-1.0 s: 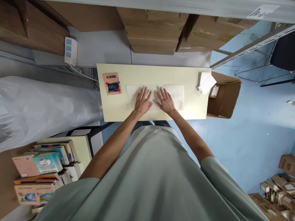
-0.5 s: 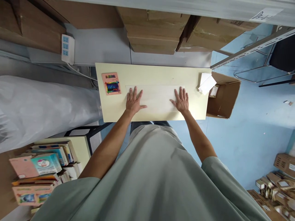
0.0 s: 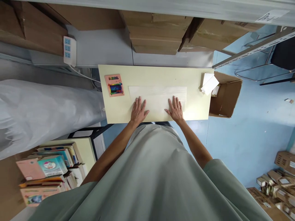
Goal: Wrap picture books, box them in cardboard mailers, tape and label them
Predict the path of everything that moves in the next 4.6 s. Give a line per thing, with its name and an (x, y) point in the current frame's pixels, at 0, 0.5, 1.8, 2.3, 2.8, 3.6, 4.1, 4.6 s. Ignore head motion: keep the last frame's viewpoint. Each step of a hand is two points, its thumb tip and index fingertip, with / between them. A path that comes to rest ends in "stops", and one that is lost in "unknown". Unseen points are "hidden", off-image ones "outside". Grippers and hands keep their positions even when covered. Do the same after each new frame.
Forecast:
pink picture book: (114, 85) (114, 85) (159, 93) (169, 94) (167, 94) (167, 94) stops
white foam wrapping sheet: (157, 100) (156, 97) (150, 92) (150, 92) (150, 92) (150, 92) (147, 93) (148, 92)
left hand: (149, 110)/(146, 100) (139, 102)/(136, 92) (156, 96)/(153, 99) (163, 100)/(163, 100) (161, 100)/(161, 100) (161, 100)/(161, 100) (162, 99)/(161, 100) (164, 101)/(161, 99)
right hand: (165, 109)/(169, 98) (163, 105)/(168, 94) (168, 98)/(162, 100) (172, 99)/(173, 102) (175, 100)/(177, 100) (171, 102)/(170, 103) (165, 103)/(163, 102) (169, 98)/(168, 97)

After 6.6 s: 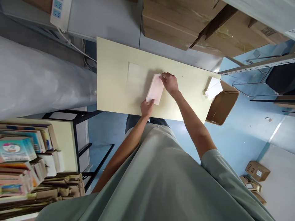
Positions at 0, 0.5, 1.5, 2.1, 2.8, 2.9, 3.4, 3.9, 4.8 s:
pink picture book: (155, 89) (155, 88) (154, 88) (141, 81) (142, 85) (142, 84) (120, 75) (108, 75) (110, 76)
white foam wrapping sheet: (146, 84) (145, 83) (147, 83) (141, 82) (142, 84) (142, 82) (120, 73) (108, 73) (110, 75)
left hand: (154, 99)/(153, 103) (147, 90)/(146, 96) (147, 94)/(148, 87) (128, 96)/(133, 87) (138, 103)/(140, 93) (139, 105)/(141, 94) (116, 96)/(120, 87) (108, 99)/(113, 91) (100, 132)/(102, 125)
right hand: (160, 76)/(159, 78) (158, 77)/(158, 74) (157, 91)/(159, 90) (133, 88)/(134, 89) (149, 96)/(148, 90) (147, 97)/(147, 92) (125, 91)/(124, 84) (120, 93)/(119, 88) (131, 109)/(133, 110)

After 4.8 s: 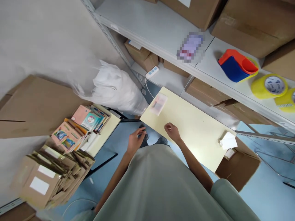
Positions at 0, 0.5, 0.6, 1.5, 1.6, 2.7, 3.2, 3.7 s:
cardboard mailer box: (37, 182) (37, 182) (37, 182) (32, 187) (33, 185) (2, 172) (121, 143) (184, 133)
left hand: (145, 132)/(145, 128) (114, 134)/(120, 130) (100, 137)/(108, 133) (69, 176)/(53, 174) (66, 178)/(55, 174) outside (99, 132)/(107, 122) (170, 125)/(168, 119)
right hand: (165, 127)/(165, 128) (133, 132)/(136, 132) (123, 135)/(127, 135) (52, 153)/(67, 148) (49, 155)/(65, 151) (51, 146)/(67, 128) (156, 148)/(160, 144) (210, 145)/(206, 143)

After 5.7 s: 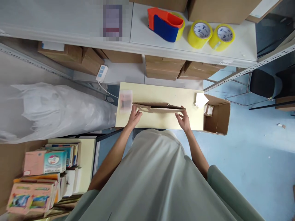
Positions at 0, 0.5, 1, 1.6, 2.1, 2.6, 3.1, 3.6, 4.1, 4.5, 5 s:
left hand: (143, 113)/(140, 102) (141, 110)/(142, 100) (141, 103)/(145, 101) (144, 108)/(144, 104) (146, 113)/(146, 107) (148, 112)/(147, 110) (148, 112)/(147, 109) (144, 118)/(144, 111) (145, 114)/(139, 103) (146, 114)/(150, 108) (148, 113)/(150, 110)
right hand: (176, 112)/(180, 104) (175, 114)/(175, 106) (179, 106)/(175, 101) (173, 109)/(172, 106) (171, 112)/(171, 109) (169, 109)/(169, 108) (171, 110)/(171, 109) (174, 116)/(172, 114) (170, 113)/(172, 109) (171, 114)/(173, 108) (171, 113)/(171, 112)

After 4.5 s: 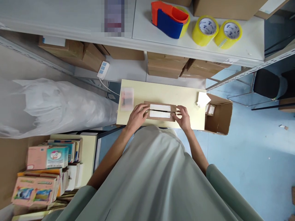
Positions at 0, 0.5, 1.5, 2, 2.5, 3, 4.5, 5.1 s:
left hand: (147, 113)/(151, 106) (149, 112)/(151, 109) (148, 110)/(147, 104) (148, 110)/(146, 106) (149, 108)/(145, 106) (149, 107)/(146, 105) (175, 43)/(180, 42) (148, 74)/(153, 71)
right hand: (172, 113)/(174, 107) (172, 112)/(173, 111) (174, 111)/(173, 108) (174, 111)/(172, 110) (174, 110)/(173, 109) (174, 109)/(174, 107) (179, 23)/(187, 11) (160, 23)/(172, 16)

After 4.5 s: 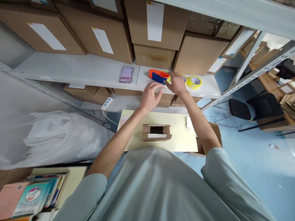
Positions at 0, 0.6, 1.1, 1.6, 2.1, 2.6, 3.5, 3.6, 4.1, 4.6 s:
cardboard mailer box: (157, 133) (157, 133) (157, 133) (157, 133) (157, 133) (157, 133) (151, 131) (151, 132) (153, 133) (155, 134)
orange and blue tape dispenser: (159, 77) (160, 76) (159, 109) (159, 127) (162, 130) (160, 129) (158, 130) (157, 128) (149, 129) (149, 130)
left hand: (162, 89)/(165, 89) (147, 105)/(150, 103) (136, 119)/(138, 115) (150, 127)/(142, 113) (157, 131)/(148, 112) (146, 122)/(147, 121) (136, 127)/(140, 131) (136, 127)/(139, 132) (143, 130)/(141, 135) (146, 132)/(145, 133)
right hand: (164, 79)/(168, 74) (154, 78)/(161, 74) (159, 118)/(161, 110) (162, 135)/(164, 127) (161, 135)/(164, 128) (155, 134)/(162, 129) (148, 131)/(162, 132) (147, 130)/(162, 130) (139, 130)/(153, 129) (139, 131)/(153, 130)

